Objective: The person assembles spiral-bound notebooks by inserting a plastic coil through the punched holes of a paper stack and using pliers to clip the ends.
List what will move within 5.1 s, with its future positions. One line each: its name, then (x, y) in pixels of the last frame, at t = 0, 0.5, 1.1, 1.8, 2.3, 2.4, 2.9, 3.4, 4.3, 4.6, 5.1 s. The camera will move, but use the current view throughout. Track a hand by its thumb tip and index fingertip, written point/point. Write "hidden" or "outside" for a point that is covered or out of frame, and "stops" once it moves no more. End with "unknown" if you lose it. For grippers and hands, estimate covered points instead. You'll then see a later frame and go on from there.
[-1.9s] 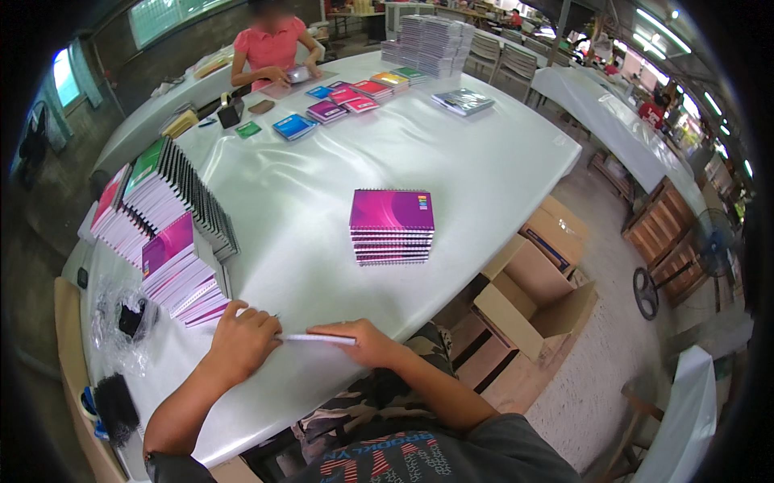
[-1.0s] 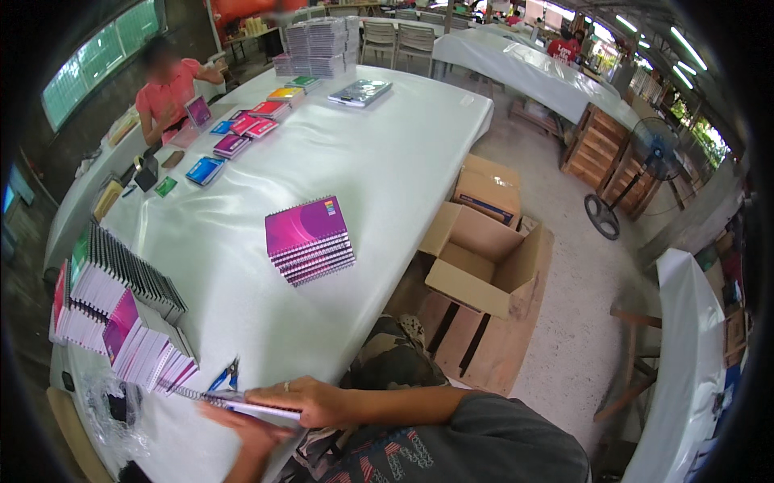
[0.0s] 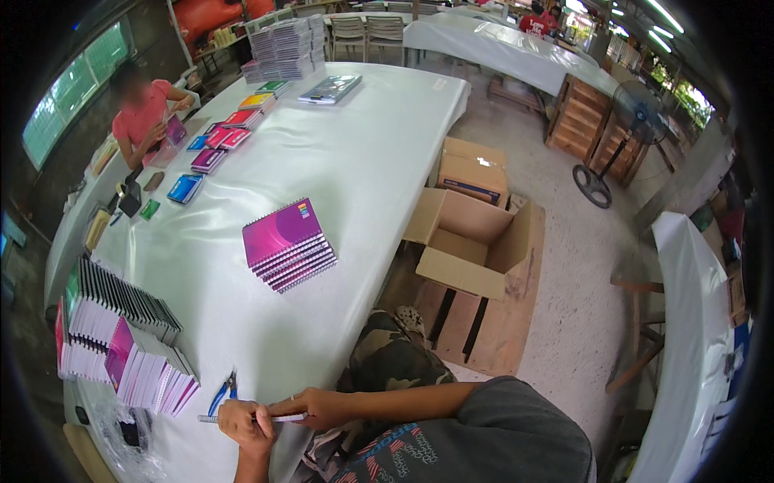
purple notebook: (278, 418) (264, 406) (261, 385) (294, 375) (284, 372) (284, 374) (260, 361) (298, 375) (305, 390) stops
blue-handled pliers: (226, 390) (226, 390) (226, 390) (226, 390) (226, 390) (226, 390) (226, 390) (232, 391) (260, 420) (262, 421) (237, 412)
left hand: (263, 405)/(255, 412) (298, 431)/(229, 423) (333, 428)/(261, 402) (262, 356)/(264, 352) (264, 358)/(266, 346) (267, 363)/(267, 353) (245, 379)/(237, 383) (246, 406)/(219, 392) (246, 410)/(278, 417) (245, 408)/(282, 418) (250, 424)/(232, 400)
right hand: (291, 424)/(262, 410) (291, 414)/(258, 403) (285, 410)/(246, 370) (277, 361)/(274, 351) (276, 355)/(275, 345) (277, 360)/(277, 349) (266, 327)/(267, 320) (226, 344)/(264, 355) (242, 386)/(269, 378) (240, 385)/(268, 379) (238, 380)/(266, 386)

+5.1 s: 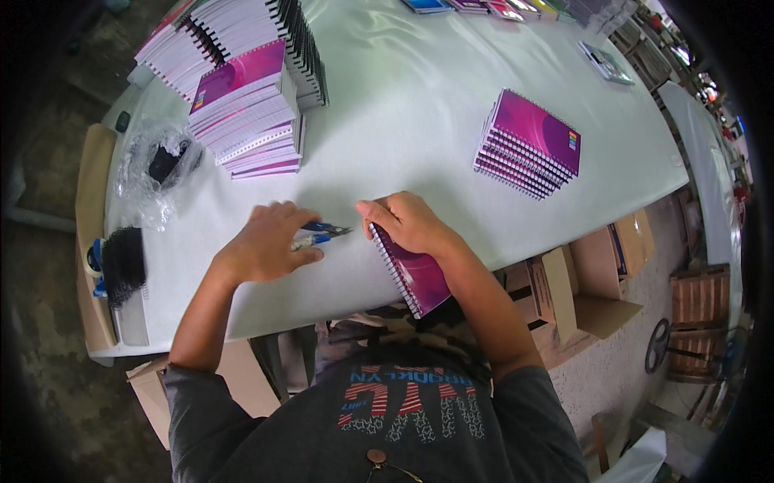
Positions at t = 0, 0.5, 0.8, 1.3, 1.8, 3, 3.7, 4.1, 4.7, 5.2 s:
purple notebook: (414, 273) (416, 271) (431, 267) (501, 196) (534, 124) (540, 127) stops
purple notebook: (238, 74) (238, 74) (238, 74) (238, 74) (238, 74) (268, 138) (295, 130) (386, 248) stops
blue-handled pliers: (318, 233) (298, 225) stops
bunch of black plastic coils: (125, 262) (125, 262) (125, 262) (125, 262) (125, 262) (125, 262) (125, 262) (125, 262) (124, 261) (200, 234)
left hand: (320, 256)/(323, 217) (267, 196)/(264, 185) (176, 164)/(162, 152) (473, 166)/(459, 146) (494, 112)/(479, 105) (251, 168)/(267, 136) (294, 180)/(316, 152) (352, 263)/(339, 219) (133, 238)/(107, 247) (240, 241)/(207, 225)
right hand: (358, 207)/(370, 233) (359, 223)/(367, 234) (370, 210)/(372, 214) (588, 193)/(557, 146) (572, 149)/(584, 137) (424, 177)/(372, 173) (422, 197)/(384, 187) (407, 249)/(414, 199) (403, 254)/(396, 236) (405, 255)/(398, 236)

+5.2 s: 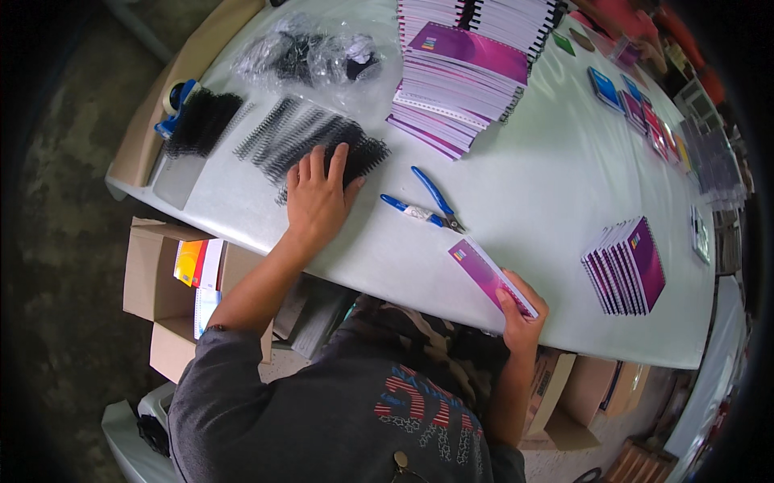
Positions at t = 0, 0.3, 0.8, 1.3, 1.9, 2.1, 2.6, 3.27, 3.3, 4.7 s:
purple notebook: (490, 278) (489, 274) (494, 276) (494, 272) (497, 276) (492, 275) (495, 275) (505, 274) (505, 274) (487, 292)
clear plastic bag with black scraps: (317, 60) (317, 60) (315, 57) (321, 43) (304, 44) (297, 55) stops
bunch of black plastic coils: (317, 145) (327, 135) (333, 139) (333, 139) (333, 139) (323, 142) (360, 156) stops
left hand: (356, 179)/(337, 142) (350, 148)/(349, 127) (344, 73)/(320, 58) (299, 32)/(287, 20) (281, 82)/(278, 53) (287, 110)/(258, 107) (364, 170)/(362, 122) (454, 227)/(438, 231) (454, 228)/(438, 233) (441, 248)/(479, 235)
right hand: (500, 291)/(504, 272) (497, 287)/(499, 269) (502, 286)/(504, 265) (499, 283)/(502, 262) (502, 285)/(506, 263) (497, 284)/(500, 262) (500, 284)/(502, 263) (509, 286)/(510, 267) (508, 287)/(510, 267) (482, 299)/(490, 277)

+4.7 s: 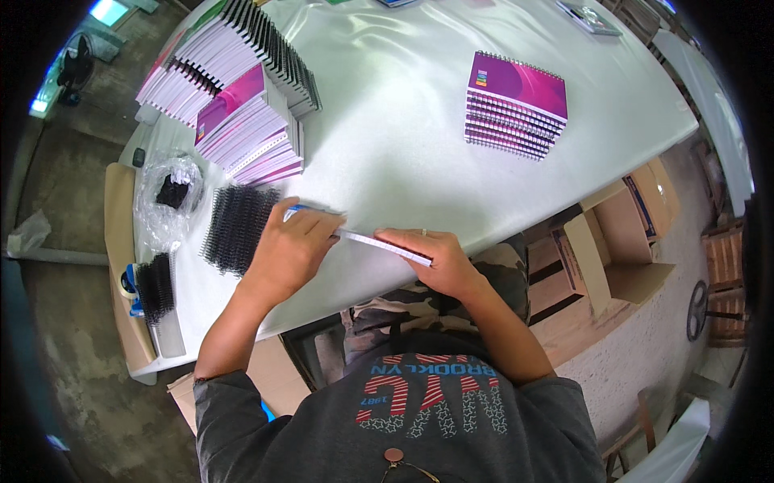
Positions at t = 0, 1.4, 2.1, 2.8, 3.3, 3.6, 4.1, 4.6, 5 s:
purple notebook: (387, 246) (370, 286) (401, 281) (421, 219) (396, 229) (390, 153) (435, 237) stops
blue-handled pliers: (295, 211) (295, 211) (295, 211) (295, 211) (295, 211) (295, 211) (336, 233) (370, 248) (362, 244)
black plastic coil: (340, 232) (296, 257) (313, 235) (426, 180) (407, 202) (405, 150) (425, 243) stops
left hand: (330, 244)/(340, 212) (371, 301)/(294, 250) (425, 329)/(385, 260) (397, 178)/(408, 172) (380, 205)/(377, 195) (364, 215)/(354, 213) (335, 242)/(322, 228) (363, 217)/(407, 239) (359, 214)/(395, 236)
right hand: (399, 252)/(381, 232) (384, 293)/(372, 271) (386, 287)/(376, 253) (420, 183)/(425, 177) (400, 211)/(401, 193) (430, 134)/(438, 124) (366, 177)/(404, 203) (364, 181)/(388, 206) (361, 190)/(386, 204)

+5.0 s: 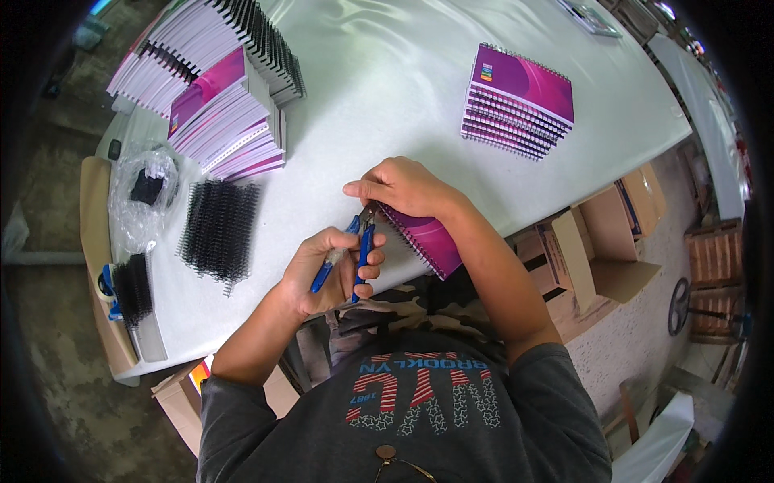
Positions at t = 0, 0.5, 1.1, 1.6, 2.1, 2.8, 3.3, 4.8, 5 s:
purple notebook: (424, 239) (426, 238) (427, 239) (428, 232) (455, 227) (530, 126) (535, 75) (525, 81) (525, 81)
purple notebook: (207, 89) (207, 89) (207, 89) (207, 89) (207, 89) (207, 89) (207, 89) (247, 115) (363, 197)
blue-handled pliers: (351, 250) (360, 243) (352, 224) (277, 230) stops
black plastic coil: (411, 242) (411, 241) (413, 241) (414, 241) (459, 223) (562, 153) (533, 93) hidden hidden
left hand: (345, 215)/(385, 238) (355, 225)/(382, 248) (344, 246)/(336, 220) (344, 196)/(331, 171) (308, 192)/(277, 151) (510, 83)/(499, 50) (500, 73)/(489, 48) (245, 152)/(248, 122) (356, 236)/(365, 204)
right hand: (347, 187)/(373, 201) (348, 192)/(371, 202) (354, 185)/(372, 203) (369, 180)/(377, 203) (414, 137)/(399, 161) (581, 140)/(585, 112) (570, 109)/(586, 104) (471, 166)/(464, 137) (394, 192)/(374, 173)

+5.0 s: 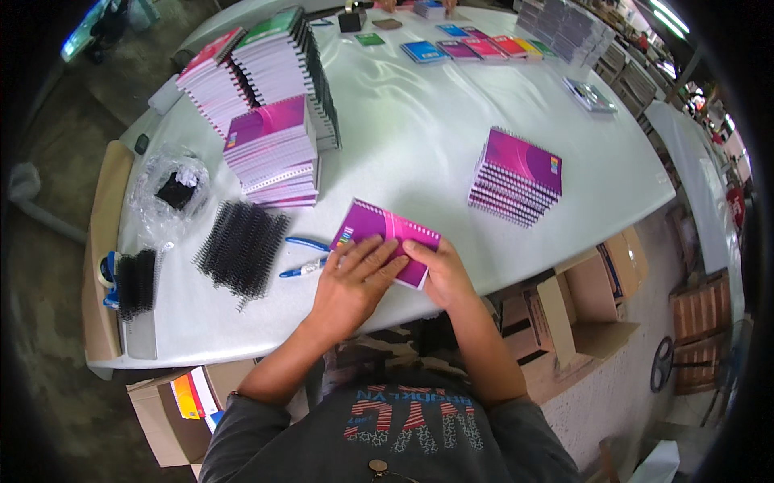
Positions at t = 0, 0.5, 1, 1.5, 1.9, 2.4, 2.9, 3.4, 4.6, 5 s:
purple notebook: (385, 243) (390, 257) (396, 253) (397, 254) (398, 252) (396, 256) (393, 258) (377, 260) (371, 287) (375, 280)
black plastic coil: hidden hidden hidden hidden (338, 240) (335, 237) (353, 242) (343, 245) (333, 250) (330, 232)
left hand: (375, 274)/(389, 247) (345, 256)/(342, 231) (275, 245)/(263, 243) (275, 243)/(262, 245) (322, 238)/(320, 247) (341, 235)/(336, 231) (351, 249)/(351, 230) (344, 255)/(346, 238) (352, 284)/(268, 209) (365, 311)/(306, 237)
right hand: (412, 242)/(396, 225) (402, 262)/(392, 246) (407, 259)/(397, 241) (408, 258)/(398, 240) (410, 257)/(400, 239) (408, 261)/(398, 243) (404, 264)/(393, 244) (397, 267)/(384, 247) (394, 302)/(382, 279) (388, 297)/(382, 270)

